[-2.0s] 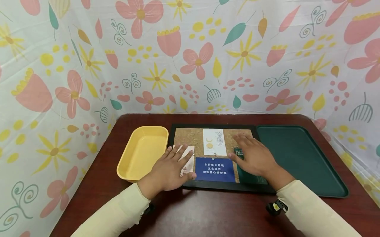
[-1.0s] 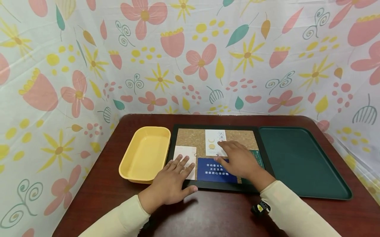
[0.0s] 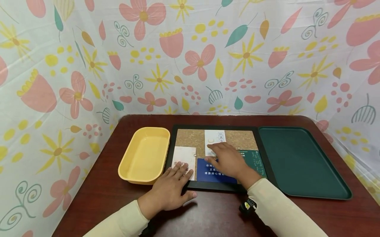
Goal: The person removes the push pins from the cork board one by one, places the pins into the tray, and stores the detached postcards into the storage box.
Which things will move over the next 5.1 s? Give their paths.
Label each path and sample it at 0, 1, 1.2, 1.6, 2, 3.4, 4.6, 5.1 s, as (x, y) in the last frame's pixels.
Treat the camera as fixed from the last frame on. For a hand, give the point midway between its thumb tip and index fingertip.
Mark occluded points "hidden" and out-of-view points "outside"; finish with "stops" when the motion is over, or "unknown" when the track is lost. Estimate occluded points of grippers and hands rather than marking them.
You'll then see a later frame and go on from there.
right hand: (213, 152) (209, 154) (208, 153) (207, 154) (203, 155) stops

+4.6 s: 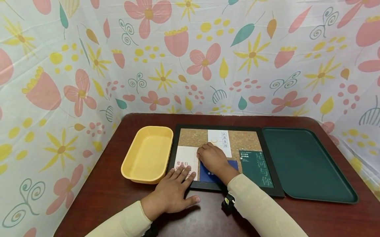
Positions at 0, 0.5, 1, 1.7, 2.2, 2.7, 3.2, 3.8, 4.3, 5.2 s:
right hand: (205, 156) (204, 155) (204, 154) (204, 153) (204, 152) (208, 152) (212, 152) (218, 152) (224, 151) (235, 150)

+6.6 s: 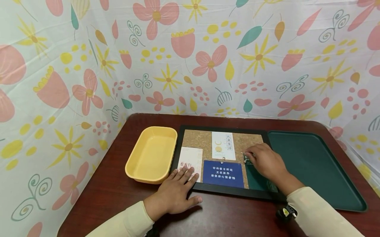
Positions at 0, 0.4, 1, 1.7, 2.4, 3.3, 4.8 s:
right hand: (252, 154) (255, 154) (258, 155) (261, 156) (266, 158) (271, 159) (280, 161)

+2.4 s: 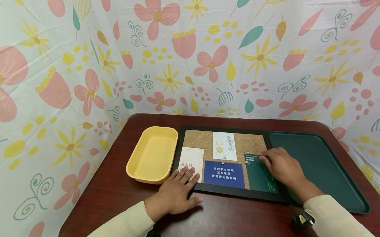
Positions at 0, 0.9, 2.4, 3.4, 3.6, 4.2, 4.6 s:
right hand: (267, 158) (273, 159) (281, 162) (287, 163) stops

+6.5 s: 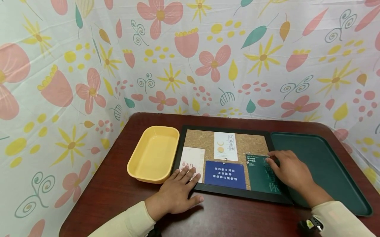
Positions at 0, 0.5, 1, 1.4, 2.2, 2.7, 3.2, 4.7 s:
right hand: (273, 158) (269, 157) (266, 157) (262, 157) (253, 156) (248, 157) (244, 157) (233, 161)

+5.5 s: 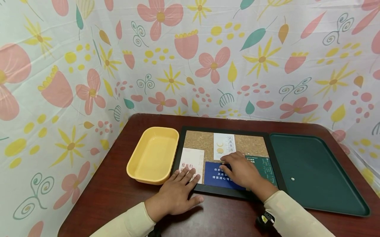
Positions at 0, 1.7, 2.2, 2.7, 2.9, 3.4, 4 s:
right hand: (227, 164) (218, 167) (214, 168) (212, 169) (211, 167) (210, 166) (208, 165)

